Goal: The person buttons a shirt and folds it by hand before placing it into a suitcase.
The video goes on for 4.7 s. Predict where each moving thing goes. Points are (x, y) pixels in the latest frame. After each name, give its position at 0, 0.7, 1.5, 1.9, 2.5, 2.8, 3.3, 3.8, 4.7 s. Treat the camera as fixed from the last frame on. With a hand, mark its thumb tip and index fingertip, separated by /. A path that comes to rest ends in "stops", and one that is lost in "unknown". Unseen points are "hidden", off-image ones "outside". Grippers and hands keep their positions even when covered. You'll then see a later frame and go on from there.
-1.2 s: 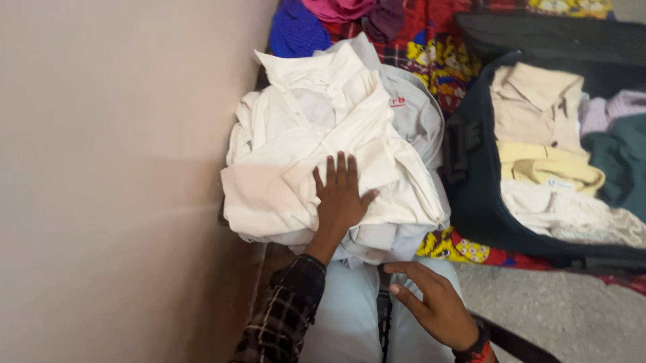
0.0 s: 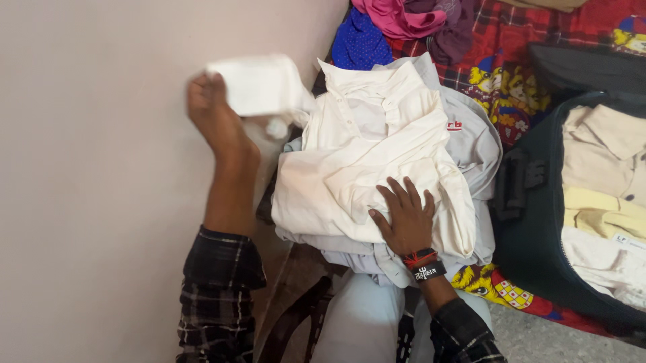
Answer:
white collared long-sleeve shirt: (371, 166) (376, 163) (367, 155) (369, 155) (372, 158) (374, 158) (368, 160) (358, 156) (365, 158)
left hand: (221, 75)/(223, 73) (390, 231)/(392, 218) (367, 193)/(354, 163) (367, 194)/(354, 164) (367, 194)/(352, 164) (411, 258)/(417, 214) (378, 245)/(407, 222) (373, 269)/(397, 228) (421, 240)/(422, 202)
right hand: (372, 210)/(382, 185) (406, 253)/(436, 217) (468, 205)/(483, 185) (383, 178)/(393, 154) (387, 239)/(401, 209) (400, 256)/(428, 232) (397, 251)/(424, 228) (395, 276)/(409, 234) (515, 272)/(519, 246)

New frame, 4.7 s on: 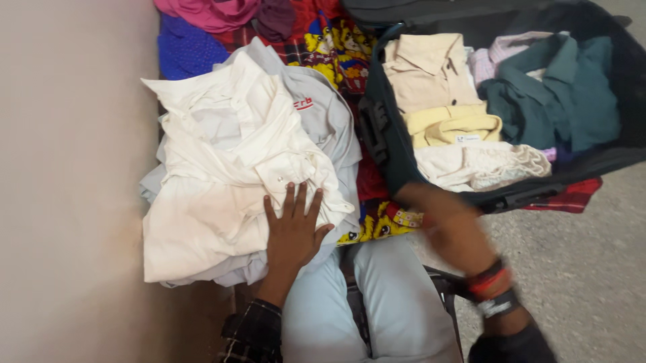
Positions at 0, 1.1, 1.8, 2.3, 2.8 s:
left hand: (333, 225)/(319, 190) (332, 222)/(322, 189) (421, 205)/(403, 164) (451, 187)/(440, 149) (450, 187)/(439, 153)
right hand: (411, 222)/(405, 198) (472, 179)/(483, 154) (487, 178)/(499, 157) (481, 176)/(497, 157) (479, 175)/(497, 155)

